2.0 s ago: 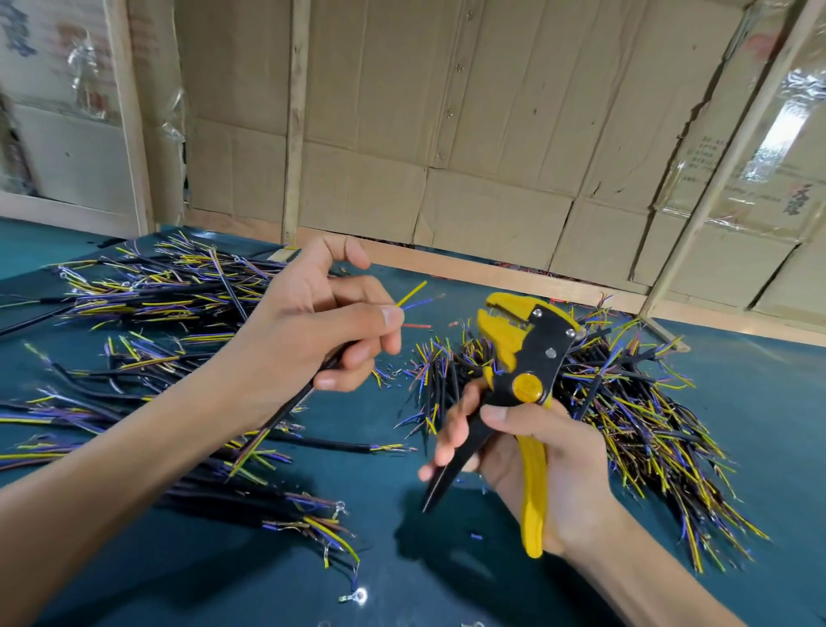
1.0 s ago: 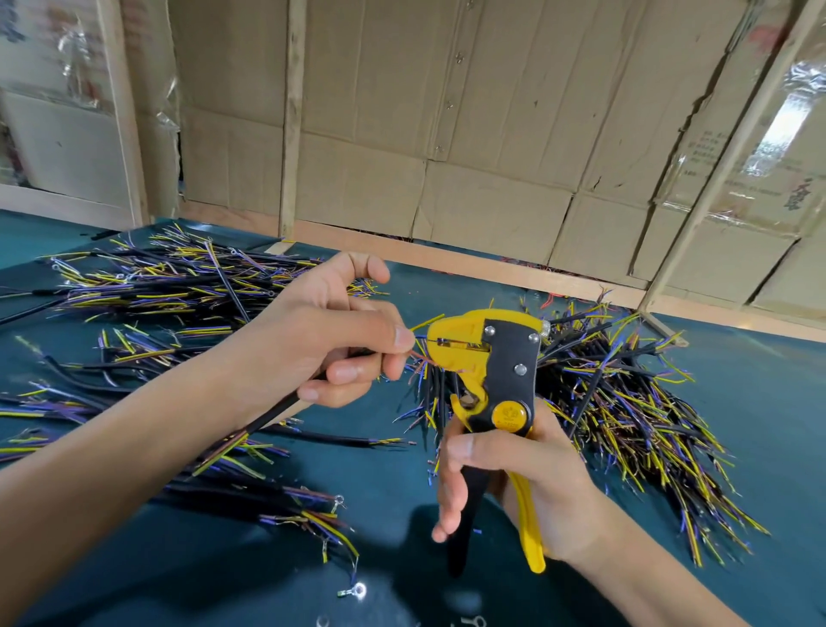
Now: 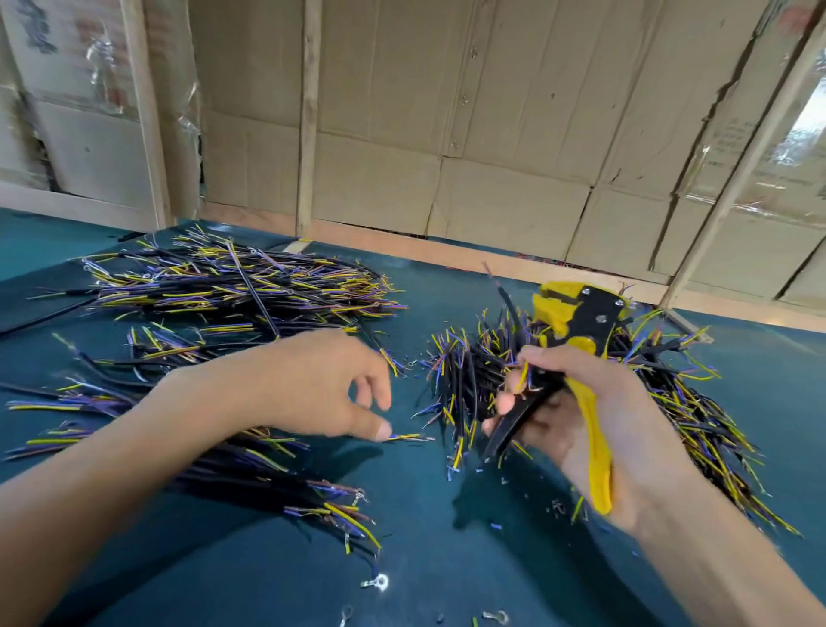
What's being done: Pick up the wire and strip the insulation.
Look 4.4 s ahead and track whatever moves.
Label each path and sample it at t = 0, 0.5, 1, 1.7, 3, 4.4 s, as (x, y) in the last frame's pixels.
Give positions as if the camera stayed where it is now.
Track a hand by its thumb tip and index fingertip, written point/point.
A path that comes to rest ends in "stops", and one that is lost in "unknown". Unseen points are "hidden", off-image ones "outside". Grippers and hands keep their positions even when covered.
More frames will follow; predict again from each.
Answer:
yellow and black wire stripper: (574, 359) (635, 351) (632, 361) (567, 359) (551, 376) (523, 402)
short black three-core cable: (355, 434) (386, 290) (371, 277) (386, 288) (408, 315) (378, 289)
left hand: (394, 434)/(389, 405) (388, 255)/(391, 262) (347, 235)/(357, 259) (360, 250)/(365, 268) (459, 353)/(464, 350) (424, 335)/(431, 321)
right hand: (511, 361)/(511, 363) (569, 334)/(570, 342) (577, 330)/(582, 330) (493, 359)/(472, 364) (470, 399)/(479, 380) (461, 420)/(446, 431)

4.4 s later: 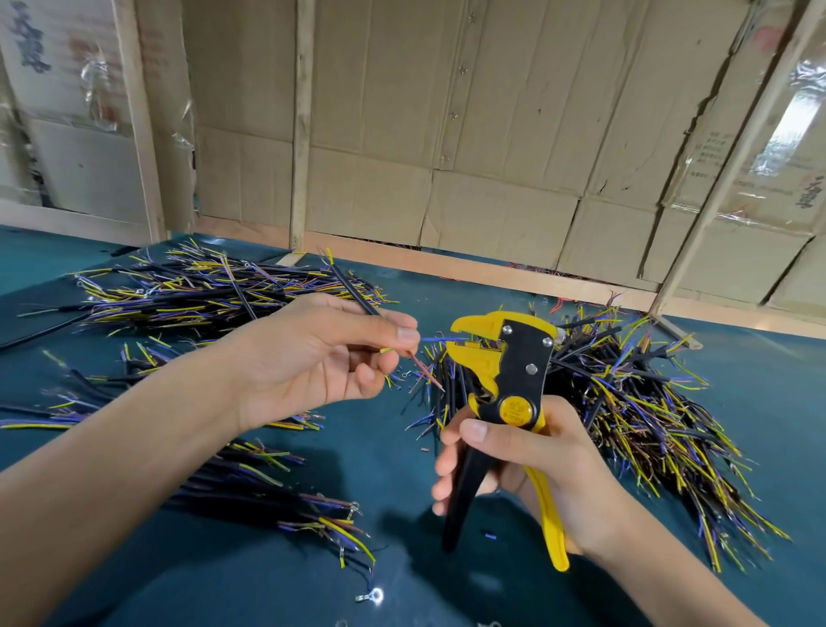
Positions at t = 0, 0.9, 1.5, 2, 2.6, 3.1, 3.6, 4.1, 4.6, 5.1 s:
yellow and black wire stripper: (512, 412) (507, 417) (542, 384) (623, 369) (588, 375) (527, 394) (582, 374) (569, 378) (536, 390) (502, 408)
short black three-core cable: (368, 306) (358, 289) (336, 286) hidden hidden hidden hidden hidden hidden hidden
short black three-core cable: hidden hidden hidden hidden hidden (411, 383) (407, 378) (413, 387) (381, 380) (385, 334)
left hand: (415, 348)/(421, 335) (420, 307)/(423, 298) (397, 311)/(384, 295) (418, 376)/(462, 334) (334, 506)/(336, 501) (428, 375)/(447, 341) (407, 380)/(421, 376) (430, 384)/(468, 374) (424, 335)/(420, 319) (385, 303)/(394, 291)
right hand: (452, 432)/(438, 442) (450, 432)/(441, 445) (498, 380)/(478, 403) (568, 352)/(557, 364) (539, 359)/(530, 380) (455, 397)/(458, 393) (508, 369)/(526, 370) (501, 372)/(507, 375) (474, 390)/(477, 394) (425, 436)/(433, 416)

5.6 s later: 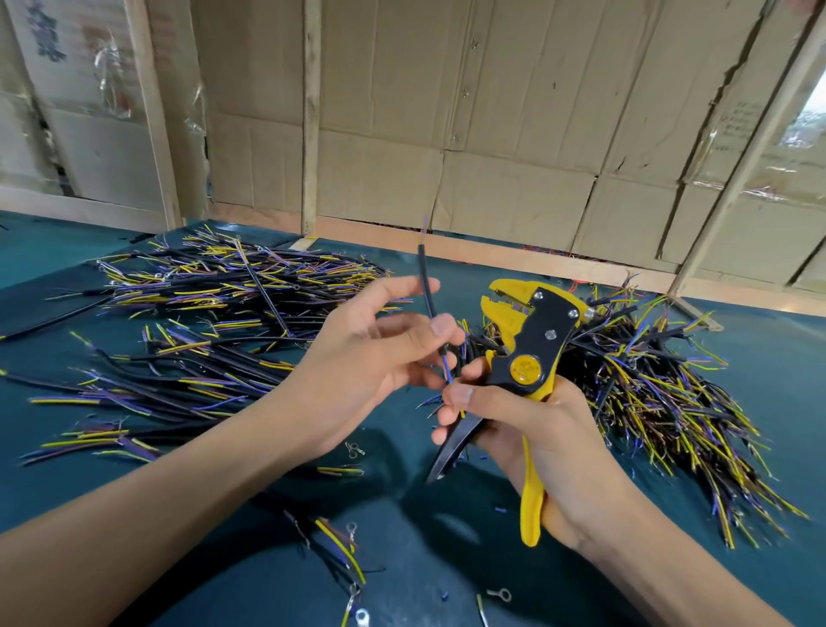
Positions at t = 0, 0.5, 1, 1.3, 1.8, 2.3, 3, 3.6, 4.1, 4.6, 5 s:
yellow and black wire stripper: (523, 372) (544, 365) (594, 346) (592, 345) (553, 363) (552, 363) (515, 387) (517, 384) (517, 389) (516, 396) (519, 398)
short black three-core cable: (430, 304) (453, 309) (452, 418) (447, 413) (436, 382) (424, 368) (363, 321) (359, 315) (366, 324) (373, 331) (373, 334)
left hand: (445, 327)/(439, 291) (463, 371)/(464, 312) (442, 441)/(480, 417) (418, 453)/(470, 440) (475, 373)/(478, 379) (452, 329)/(454, 349) (413, 289)/(400, 297) (420, 283)/(414, 297) (432, 300)/(420, 320) (437, 311)/(427, 332) (441, 311)/(416, 344)
right hand: (445, 401)/(452, 382) (465, 373)/(474, 372) (514, 344)/(522, 338) (505, 348)/(518, 339) (489, 373)/(490, 353) (468, 387)/(479, 361) (443, 405)/(432, 419) (450, 397)/(435, 414) (451, 402)/(435, 420) (453, 418)/(454, 438) (460, 423)/(464, 443)

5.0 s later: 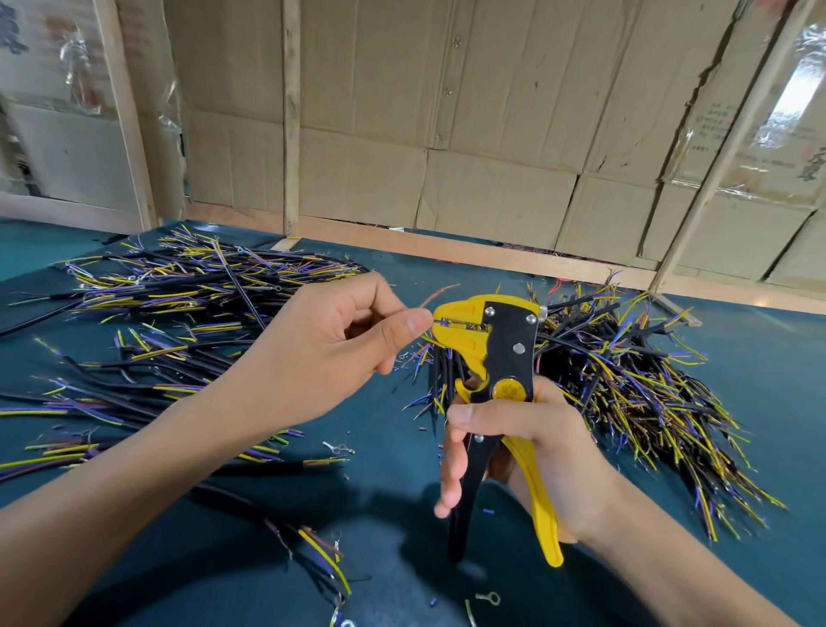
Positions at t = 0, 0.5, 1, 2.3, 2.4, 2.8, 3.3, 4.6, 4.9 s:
yellow and black wire stripper: (505, 396) (520, 375) (505, 386) (541, 364) (555, 356) (500, 375) (568, 349) (612, 338) (595, 341)
short black three-core cable: (355, 334) (346, 319) (351, 333) (372, 317) (372, 320) (424, 372) hidden hidden hidden
bunch of black cables with colored ends: (155, 407) (155, 407) (155, 407) (155, 407) (155, 407) (155, 407) (184, 446) (183, 452) (219, 434)
left hand: (424, 309)/(400, 343) (394, 303)/(394, 299) (393, 300)/(402, 288) (389, 320)/(389, 307) (383, 323)/(387, 307) (402, 347)/(426, 347) (308, 502)/(324, 455) (240, 516)/(329, 424) (314, 464)/(380, 395)
right hand: (445, 422)/(450, 443) (466, 391)/(451, 410) (449, 408)/(431, 422) (494, 365)/(480, 381) (507, 343)/(486, 361) (434, 391)/(425, 389) (513, 350)/(522, 337) (570, 323)/(589, 319) (554, 327)/(566, 319)

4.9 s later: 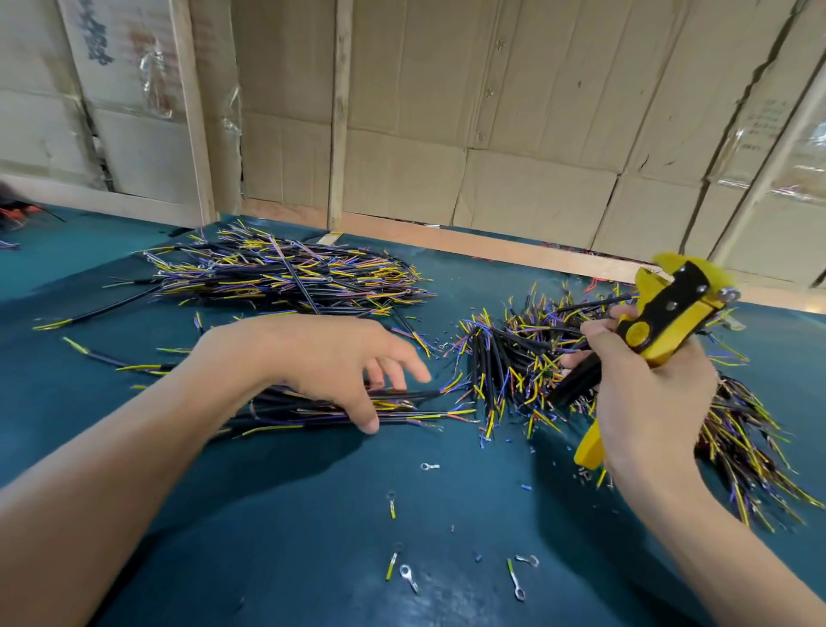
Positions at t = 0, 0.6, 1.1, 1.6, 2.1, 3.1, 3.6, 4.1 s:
yellow and black wire stripper: (636, 337) (638, 334) (640, 336) (637, 338) (616, 337) (579, 353) (579, 359) (586, 358)
short black three-core cable: hidden hidden (497, 461) (541, 441) (441, 270) (430, 264) (436, 274) (454, 282)
bunch of black cables with colored ends: (297, 403) (315, 389) (380, 415) (402, 410) stops
left hand: (369, 438)/(426, 380) (302, 414)/(332, 381) (396, 449)/(449, 391) (546, 426)/(552, 429) (432, 265)/(431, 244) (419, 251)/(408, 233) (482, 292)/(452, 244) (495, 351)/(478, 276)
right hand: (596, 323)/(608, 315) (597, 320)/(613, 313) (595, 323)/(610, 316) (595, 328)/(608, 319) (565, 329)/(564, 321) (511, 346)/(530, 347) (512, 356)/(537, 340) (522, 351)/(544, 335)

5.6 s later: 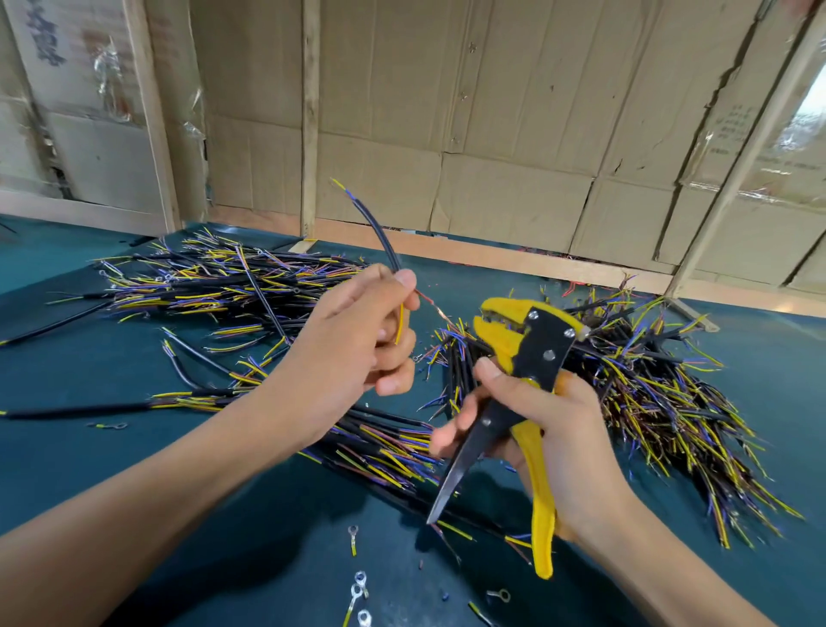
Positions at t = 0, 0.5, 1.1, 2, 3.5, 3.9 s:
yellow and black wire stripper: (521, 392) (518, 357) (502, 382) (529, 378) (499, 398) (495, 400)
short black three-core cable: (385, 246) (349, 230) (372, 238) (397, 236) (351, 338) (356, 335)
left hand: (410, 278)/(408, 310) (394, 260)/(404, 284) (427, 288)/(425, 328) (440, 303)/(431, 346) (435, 307)/(418, 331) (437, 308)/(405, 326)
right hand: (476, 368)/(470, 392) (494, 343)/(458, 324) (461, 381)/(422, 404) (484, 398)/(481, 426) (447, 409)/(426, 422) (442, 414)/(423, 434)

